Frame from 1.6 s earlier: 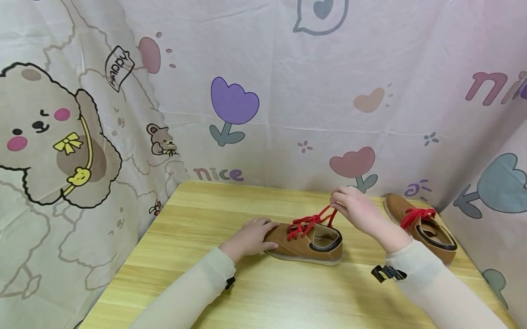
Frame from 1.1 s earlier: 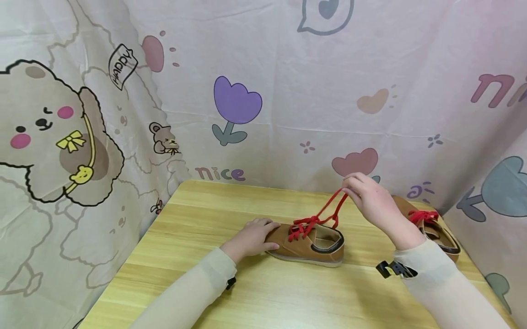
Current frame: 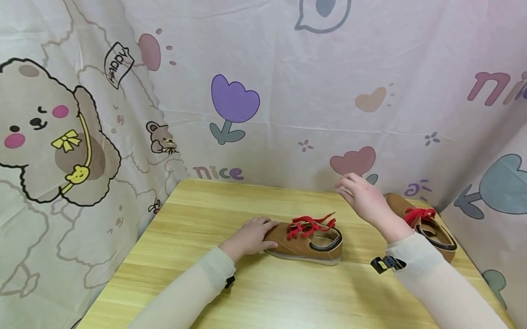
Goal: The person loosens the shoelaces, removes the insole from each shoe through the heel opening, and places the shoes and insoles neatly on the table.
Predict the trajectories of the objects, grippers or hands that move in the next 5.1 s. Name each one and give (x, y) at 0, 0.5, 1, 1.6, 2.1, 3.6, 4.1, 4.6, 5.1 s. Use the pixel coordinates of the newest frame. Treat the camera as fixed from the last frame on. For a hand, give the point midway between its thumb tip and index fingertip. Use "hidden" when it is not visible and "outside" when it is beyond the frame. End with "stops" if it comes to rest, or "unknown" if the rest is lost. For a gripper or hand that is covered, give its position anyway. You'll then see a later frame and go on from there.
right hand: (333, 192) (316, 209) (310, 219) (305, 235) (302, 238) (311, 226) (307, 220) stops

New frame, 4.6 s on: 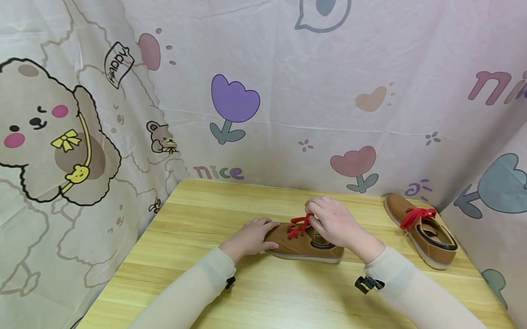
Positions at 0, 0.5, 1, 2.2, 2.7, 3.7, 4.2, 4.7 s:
red shoelace: (301, 225) (302, 225) (308, 226) (320, 211) (324, 210) (329, 216) (313, 225) (313, 225)
right hand: (304, 217) (305, 220) (325, 230) (341, 178) (358, 171) (374, 188) (363, 198) (343, 215)

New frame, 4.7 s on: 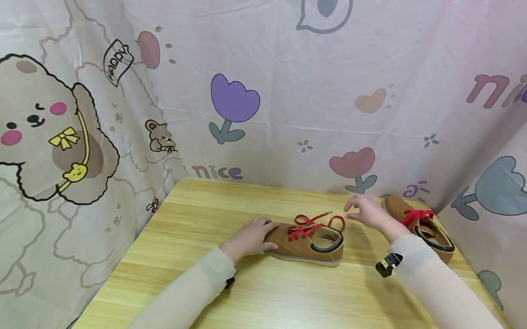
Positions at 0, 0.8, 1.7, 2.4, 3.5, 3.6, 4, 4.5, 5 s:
red shoelace: (312, 226) (310, 226) (327, 212) (328, 216) (314, 221) stops
right hand: (342, 216) (334, 234) (347, 195) (362, 170) (342, 195) (341, 197) (335, 209) (327, 219) (324, 223)

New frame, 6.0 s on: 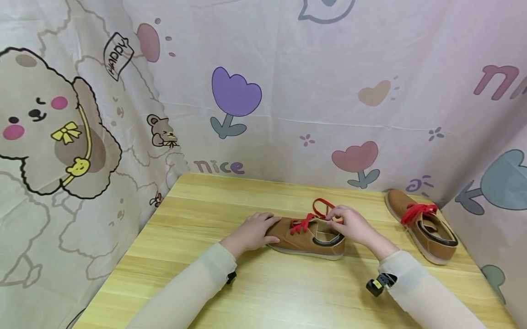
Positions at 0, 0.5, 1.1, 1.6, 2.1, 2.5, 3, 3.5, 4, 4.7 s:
left hand: (276, 230) (275, 225) (273, 222) (265, 218) (268, 215) (272, 210) (271, 211) (275, 224) (277, 224) (280, 214)
right hand: (324, 225) (324, 226) (324, 224) (323, 226) (322, 229) (321, 233) (318, 228) (314, 226) (313, 229) (307, 234)

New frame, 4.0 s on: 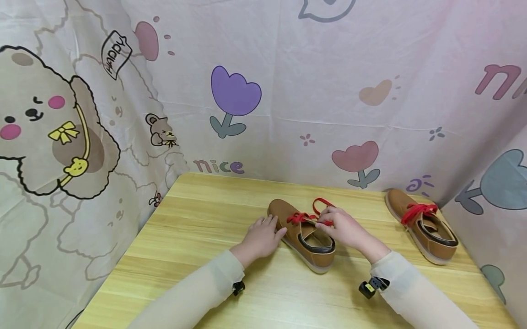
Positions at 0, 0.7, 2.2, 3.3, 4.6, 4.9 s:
red shoelace: (309, 216) (306, 216) (301, 216) (302, 217) (299, 214) (299, 213)
right hand: (313, 229) (306, 234) (302, 227) (313, 229) (308, 221) (311, 220)

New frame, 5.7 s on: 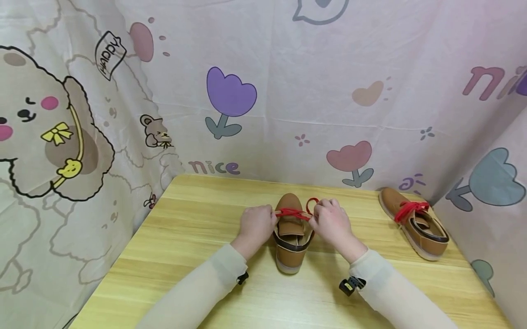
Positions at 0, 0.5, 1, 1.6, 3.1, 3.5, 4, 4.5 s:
left hand: (267, 218) (273, 219) (276, 221) (268, 213) (278, 203) (275, 205) (274, 206) (275, 201)
right hand: (312, 222) (308, 221) (302, 220) (305, 224) (304, 237) (309, 235) (312, 234) (311, 240)

